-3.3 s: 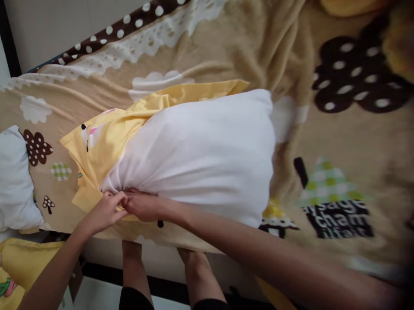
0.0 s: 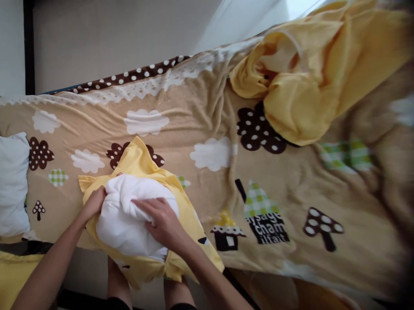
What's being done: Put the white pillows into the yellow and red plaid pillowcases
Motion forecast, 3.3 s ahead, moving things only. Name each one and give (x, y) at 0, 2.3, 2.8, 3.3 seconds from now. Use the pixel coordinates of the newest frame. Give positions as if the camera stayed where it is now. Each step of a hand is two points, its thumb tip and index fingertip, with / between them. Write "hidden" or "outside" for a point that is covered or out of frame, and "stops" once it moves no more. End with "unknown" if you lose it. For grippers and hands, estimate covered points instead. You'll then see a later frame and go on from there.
white pillow: (133, 215) (138, 204) (144, 195) (131, 212)
yellow cartoon pillowcase: hidden (149, 185) (152, 203) (149, 195)
right hand: (150, 218)/(131, 199) (161, 178)/(156, 173) (164, 165)/(164, 161) (195, 213)/(170, 197)

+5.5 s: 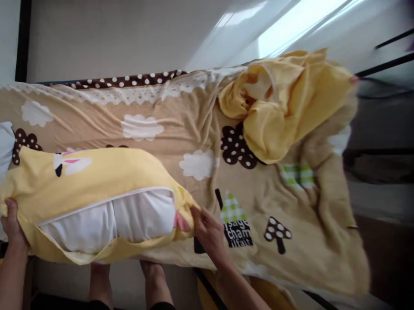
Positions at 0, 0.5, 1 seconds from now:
white pillow: (107, 217) (106, 210) (90, 212)
yellow cartoon pillowcase: (97, 194) (104, 189) (90, 189)
right hand: (186, 205)/(189, 219) (170, 185)/(163, 192) (186, 182)/(183, 189)

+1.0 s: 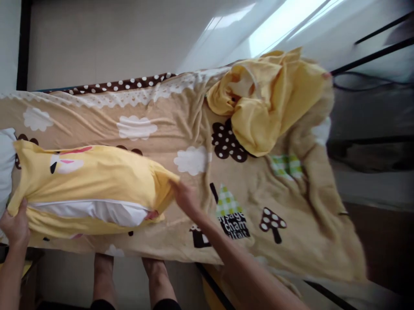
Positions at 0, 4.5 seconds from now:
white pillow: (91, 207) (125, 238)
yellow cartoon pillowcase: (91, 185) (123, 205)
left hand: (24, 201)/(19, 203) (57, 197)/(59, 202)
right hand: (181, 176)/(179, 183) (183, 200)/(182, 203)

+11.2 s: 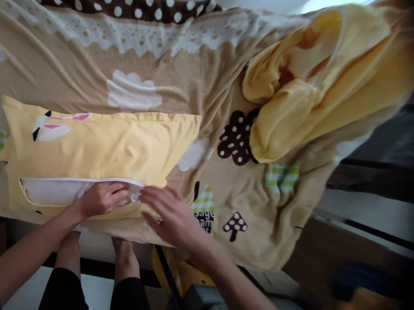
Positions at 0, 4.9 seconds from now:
white pillow: (81, 188) (65, 182)
yellow cartoon pillowcase: (97, 159) (81, 171)
left hand: (124, 197)/(133, 196) (13, 152)/(8, 164)
right hand: (154, 198)/(150, 189) (126, 203)/(130, 218)

